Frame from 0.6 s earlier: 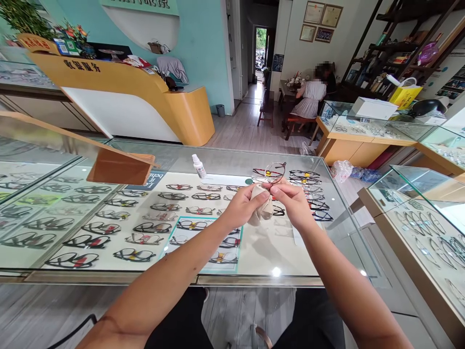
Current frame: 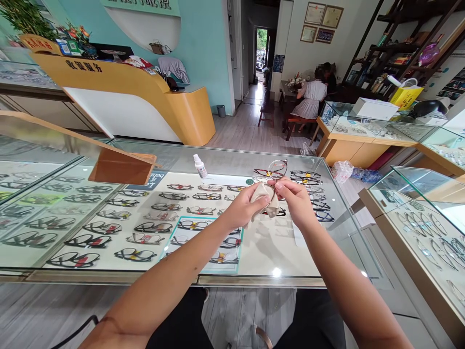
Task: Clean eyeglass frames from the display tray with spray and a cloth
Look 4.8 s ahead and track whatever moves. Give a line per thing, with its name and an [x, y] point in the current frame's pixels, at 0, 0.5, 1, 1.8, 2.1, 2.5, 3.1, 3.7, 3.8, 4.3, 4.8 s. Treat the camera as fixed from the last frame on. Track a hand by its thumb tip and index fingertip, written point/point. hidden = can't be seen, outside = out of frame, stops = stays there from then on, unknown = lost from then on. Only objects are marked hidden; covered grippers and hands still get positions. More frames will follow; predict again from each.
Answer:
left hand: [274, 196]/[275, 191] [271, 191]/[271, 186] [272, 190]/[271, 190] [260, 181]/[273, 189] [266, 184]/[271, 191] [272, 190]/[274, 191] [272, 191]/[273, 197] [271, 191]/[274, 192] [270, 188]/[273, 193] [269, 187]/[271, 193] [273, 191]/[267, 199]
right hand: [275, 185]/[274, 195] [272, 187]/[268, 187] [271, 188]/[266, 191] [276, 183]/[271, 187] [277, 183]/[271, 187] [275, 184]/[272, 191] [274, 187]/[272, 188] [271, 189]/[269, 192] stops

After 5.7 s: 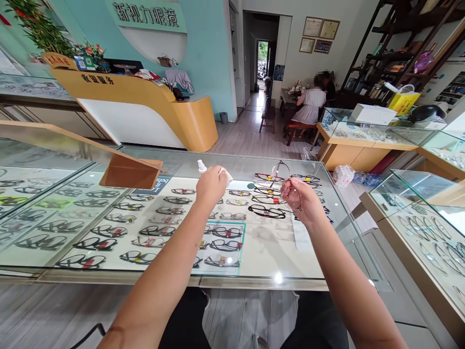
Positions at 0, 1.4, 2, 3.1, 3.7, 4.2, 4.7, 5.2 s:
round thin-rimmed eyeglasses: [282, 178] [257, 176] [268, 91] [276, 109] [275, 111] [274, 109] [269, 110] [269, 111]
beige cleaning cloth: [227, 177] [204, 197] stops
left hand: [226, 173]/[227, 176] [253, 178]/[237, 164] [266, 107]/[218, 62] [264, 122]/[242, 94] [266, 124]/[242, 92] [259, 121]/[242, 98] [261, 120]/[238, 101] [260, 120]/[239, 103]
right hand: [291, 180]/[288, 187] [268, 192]/[280, 173] [287, 115]/[328, 63] [291, 126]/[304, 104] [288, 127]/[297, 109] [289, 125]/[306, 105] [280, 125]/[303, 103] [280, 125]/[303, 103]

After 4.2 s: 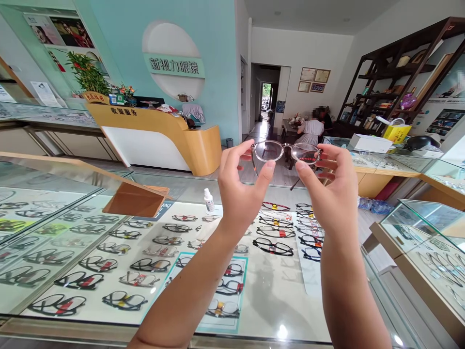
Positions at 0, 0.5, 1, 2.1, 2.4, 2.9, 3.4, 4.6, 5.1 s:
round thin-rimmed eyeglasses: [286, 151] [282, 152] [282, 153] [273, 154] [273, 155] [277, 153] [279, 152] [277, 153] [268, 183]
left hand: [272, 162]/[257, 143] [274, 160]/[252, 143] [273, 160]/[253, 144] [273, 165]/[242, 144] [272, 165]/[242, 142] [271, 163]/[244, 141] [272, 162]/[247, 142] [270, 161]/[245, 141] [260, 193]/[236, 172]
right hand: [300, 165]/[315, 147] [292, 166]/[313, 147] [293, 166]/[313, 148] [285, 169]/[295, 148] [283, 169]/[293, 149] [289, 168]/[302, 146] [292, 167]/[309, 145] [289, 166]/[306, 145] [308, 185]/[306, 171]

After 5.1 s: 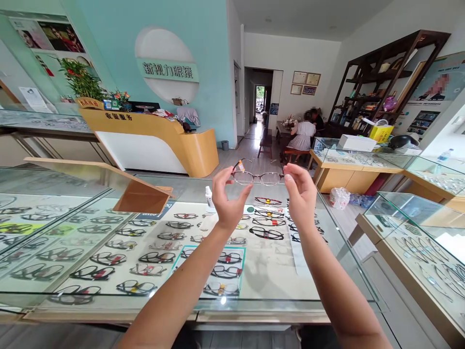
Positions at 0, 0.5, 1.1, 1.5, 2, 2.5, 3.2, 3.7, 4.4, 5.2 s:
round thin-rimmed eyeglasses: [257, 177] [256, 199] [257, 199] [258, 202] [260, 206] [260, 207] [262, 205] [256, 201] [273, 187] [270, 195]
left hand: [252, 186]/[233, 170] [251, 206]/[238, 193] [252, 207]/[242, 193] [253, 207]/[243, 193] [259, 214]/[254, 197] [259, 215]/[256, 198] [256, 210]/[250, 203] [259, 209]/[257, 210] [271, 188]/[270, 188] [266, 200]/[265, 202]
right hand: [286, 177]/[286, 167] [278, 201]/[275, 195] [276, 200]/[274, 197] [277, 201]/[274, 199] [268, 209]/[266, 209] [267, 212]/[266, 215] [268, 208]/[267, 210] [259, 216]/[255, 213] [253, 221]/[268, 232] [258, 214]/[272, 230]

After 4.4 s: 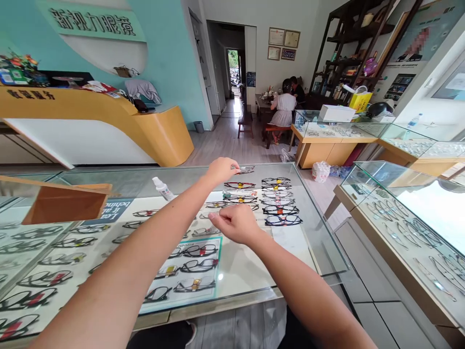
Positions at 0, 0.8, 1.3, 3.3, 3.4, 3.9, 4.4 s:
round thin-rimmed eyeglasses: [245, 170] [242, 179] stops
left hand: [240, 171]/[240, 171] [232, 187]/[232, 188] outside outside/[170, 332] outside/[172, 334] outside/[176, 337] outside/[181, 339]
right hand: [210, 216]/[231, 225] [212, 208]/[236, 222] [267, 206]/[280, 223] [273, 187]/[275, 181] [273, 188]/[275, 182] [271, 182]/[272, 180] unknown

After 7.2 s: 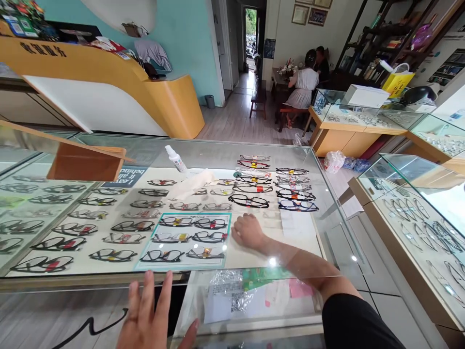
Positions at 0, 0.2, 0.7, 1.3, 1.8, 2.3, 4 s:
black eyeglasses with yellow tag: [292, 172] [292, 172] [292, 172] [290, 171] [294, 166] outside hidden
left hand: [189, 312]/[169, 275] [189, 311]/[168, 276] [192, 319]/[175, 277] stops
right hand: [232, 231]/[237, 231] [208, 280]/[218, 280] [253, 225]/[262, 232] [288, 180]/[291, 173] [293, 168]/[290, 170] outside/[252, 348] unknown

